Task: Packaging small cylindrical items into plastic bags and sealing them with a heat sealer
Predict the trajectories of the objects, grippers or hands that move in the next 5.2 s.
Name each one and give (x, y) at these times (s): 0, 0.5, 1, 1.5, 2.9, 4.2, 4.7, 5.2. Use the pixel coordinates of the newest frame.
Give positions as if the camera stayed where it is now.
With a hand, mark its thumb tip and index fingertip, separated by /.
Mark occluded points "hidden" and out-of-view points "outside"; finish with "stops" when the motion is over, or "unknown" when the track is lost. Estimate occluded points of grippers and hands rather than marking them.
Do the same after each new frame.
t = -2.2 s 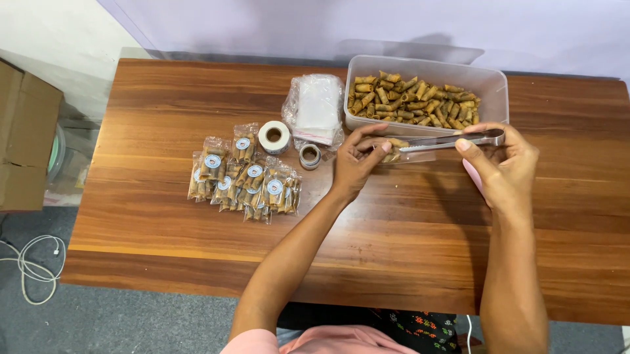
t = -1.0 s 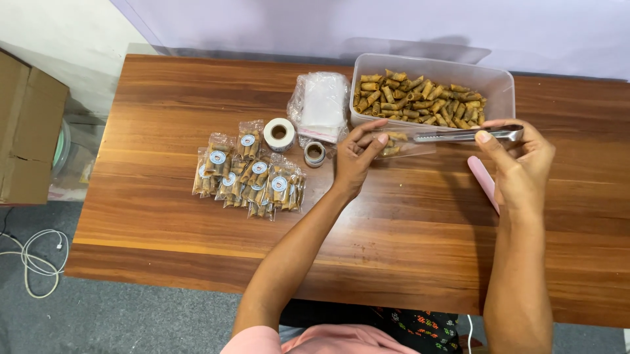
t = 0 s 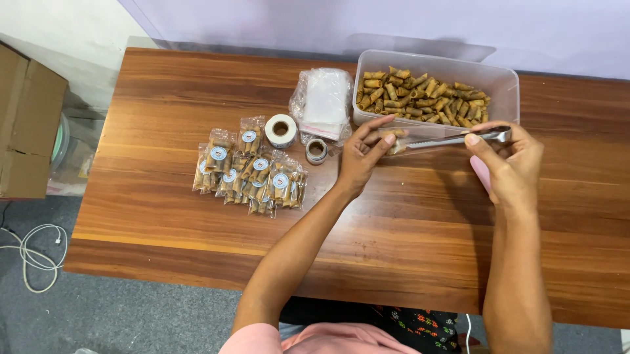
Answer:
metal tongs: (459, 140) (460, 134) (450, 139) (449, 143) (448, 141) (440, 90) (435, 95) (487, 122)
small clear plastic bag of snack rolls: (397, 141) (401, 141) (402, 142) (400, 144) (395, 142) (378, 128) (381, 130) (392, 123)
small golden snack roll: hidden hidden hidden hidden hidden hidden (397, 84) (446, 96)
left hand: (394, 138)/(394, 117) (394, 137)/(397, 121) (393, 134)/(395, 120) (392, 137)/(395, 123) (382, 132)/(383, 122) (361, 124)/(362, 115) (365, 124)/(364, 116) (377, 127)/(371, 108)
right hand: (468, 137)/(477, 129) (470, 131)/(481, 124) (461, 132)/(470, 124) (456, 138)/(471, 127) (463, 135)/(479, 128) (437, 87)/(458, 83) (430, 87)/(451, 87) (503, 115)/(511, 126)

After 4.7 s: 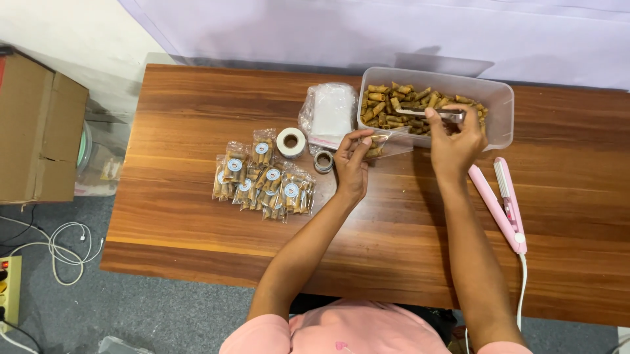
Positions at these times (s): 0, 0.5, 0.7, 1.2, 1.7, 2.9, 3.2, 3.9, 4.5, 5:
metal tongs: (431, 114) (477, 139) (470, 144) (469, 148) (468, 149) (454, 153) (462, 151) (468, 150) (444, 128) (413, 106)
small clear plastic bag of snack rolls: (382, 144) (392, 140) (393, 142) (394, 144) (395, 145) (399, 156) (399, 153) (394, 152) (376, 146) (379, 146)
small golden snack roll: (396, 103) (441, 115) (433, 121) (428, 131) (427, 136) (406, 151) (406, 152) (396, 151) (377, 148) (380, 148)
left hand: (367, 138)/(366, 131) (377, 144)/(372, 126) (380, 145)/(376, 126) (382, 148)/(376, 125) (383, 149)/(377, 127) (392, 154)/(394, 136) (389, 152)/(390, 135) (391, 156)/(385, 139) (376, 144)/(366, 133) (375, 146)/(366, 134)
right hand: (426, 106)/(445, 107) (491, 134)/(499, 144) (483, 142)/(490, 147) (479, 143)/(492, 148) (478, 145)/(487, 150) (465, 147)/(478, 149) (470, 146)/(482, 149) (480, 147)/(490, 148) (449, 122)/(469, 124) (405, 102)/(424, 98)

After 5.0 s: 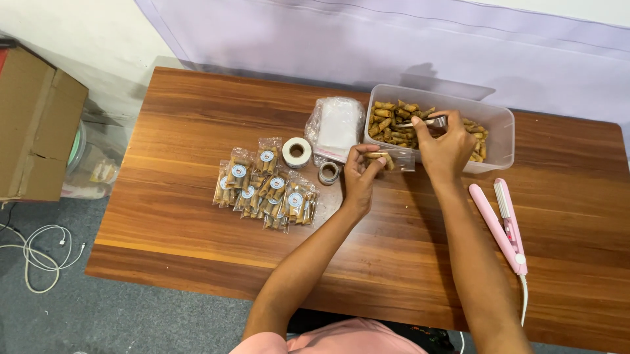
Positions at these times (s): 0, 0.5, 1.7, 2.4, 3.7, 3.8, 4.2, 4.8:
metal tongs: (423, 123) (455, 137) (468, 175) (475, 176) (456, 170) (454, 170) (449, 170) (474, 159)
small clear plastic bag of snack rolls: (388, 159) (386, 158) (394, 168) (399, 172) (397, 165) (396, 164) (393, 163) (391, 160)
small golden snack roll: (389, 161) (387, 160) (396, 169) (401, 176) hidden hidden hidden hidden
small golden snack roll: hidden (415, 123) (421, 172) (426, 174) (407, 166) (406, 166) (403, 161) hidden
left hand: (384, 159)/(376, 147) (381, 157)/(374, 149) (392, 162)/(386, 153) (400, 166)/(395, 157) (398, 166)/(390, 151) (397, 164)/(388, 150) (402, 172)/(383, 151) (399, 167)/(380, 147)
right hand: (415, 118)/(434, 116) (466, 130)/(477, 133) (474, 168)/(486, 171) (479, 168)/(494, 172) (463, 164)/(475, 168) (463, 164)/(474, 167) (459, 164)/(469, 167) (488, 157)/(499, 158)

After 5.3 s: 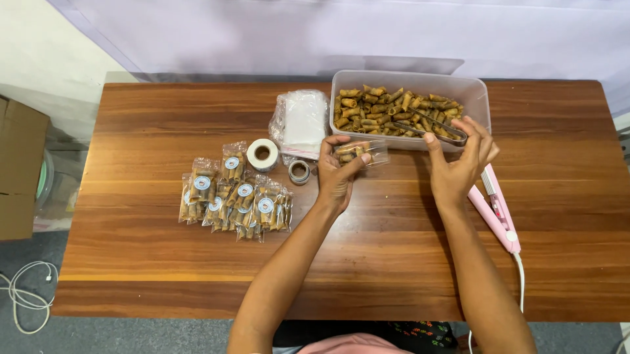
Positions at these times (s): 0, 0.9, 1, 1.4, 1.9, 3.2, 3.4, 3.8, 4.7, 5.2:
small clear plastic bag of snack rolls: (358, 152) (361, 155) (370, 162) (377, 169) (374, 175) (375, 180) (373, 178) (377, 183) (385, 183) (384, 182)
pink heat sealer: (494, 209) (494, 209) (494, 209) (494, 209) (494, 209) (494, 209) (494, 209) (494, 209) (494, 209) (483, 197)
left hand: (368, 156)/(344, 139) (368, 158)/(348, 143) (369, 156)/(355, 140) (371, 154)/(367, 146) (368, 153)/(364, 152) (373, 157)/(373, 154) (367, 151)/(367, 147) (375, 158)/(374, 153) (382, 160)/(382, 155) (382, 161)/(381, 156)
right hand: (427, 132)/(453, 124) (385, 162)/(388, 156) (391, 156)/(393, 154) (393, 157)/(395, 155) (393, 158)/(394, 156) (387, 161)/(391, 157) (388, 160)/(391, 158) (390, 163)/(394, 160) (470, 189)/(509, 173) (466, 205)/(493, 186)

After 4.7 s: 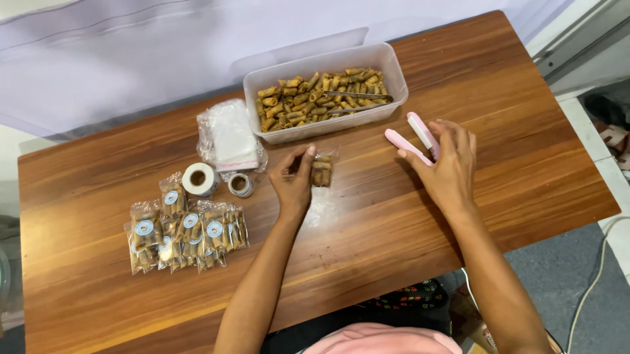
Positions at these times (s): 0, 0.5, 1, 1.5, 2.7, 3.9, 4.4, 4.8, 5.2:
pink heat sealer: (421, 148) (421, 153) (373, 148) (354, 155) (354, 158) (353, 157) (368, 153) (394, 154) (409, 144)
right hand: (402, 150)/(431, 125) (409, 166)/(427, 139) (370, 157)/(372, 138) (342, 163)/(352, 145) (344, 165)/(355, 154) (346, 164)/(356, 154) (367, 166)/(372, 143) (382, 163)/(409, 150) (395, 159)/(425, 137)

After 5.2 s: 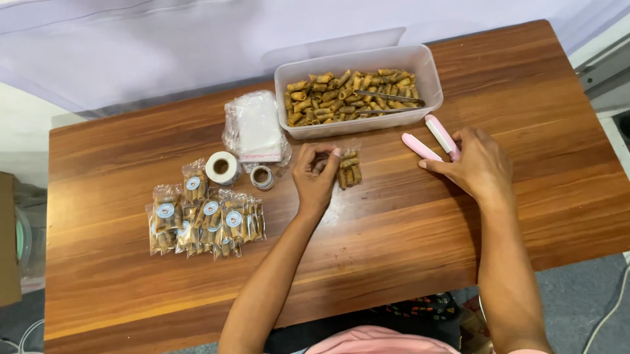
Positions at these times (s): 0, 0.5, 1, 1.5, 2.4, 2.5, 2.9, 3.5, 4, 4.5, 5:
small clear plastic bag of snack rolls: (349, 168) (348, 166) (344, 162) (344, 157) (349, 161) (351, 159) (348, 158) (351, 157) (341, 153) (338, 163) (340, 159)
pink heat sealer: (442, 152) (435, 170) (435, 170) (435, 170) (435, 170) (435, 170) (435, 170) (450, 162) (415, 173) (357, 166) (362, 159)
left hand: (336, 151)/(335, 153) (334, 153)/(329, 151) (346, 159)/(339, 148) (339, 153)/(336, 149) (354, 161)/(349, 149) (355, 160)/(351, 149) (346, 155)/(338, 138) (351, 155)/(343, 142) (333, 151)/(328, 135) (339, 151)/(332, 139) (341, 152)/(335, 139)
right hand: (422, 165)/(456, 146) (353, 177)/(357, 155) (346, 158)/(344, 150) (351, 156)/(355, 145) (359, 152)/(361, 146) (360, 150)/(361, 145) (400, 154)/(415, 129) (436, 172)/(459, 151) (417, 180)/(421, 156) (367, 169)/(377, 156) (371, 169)/(379, 159)

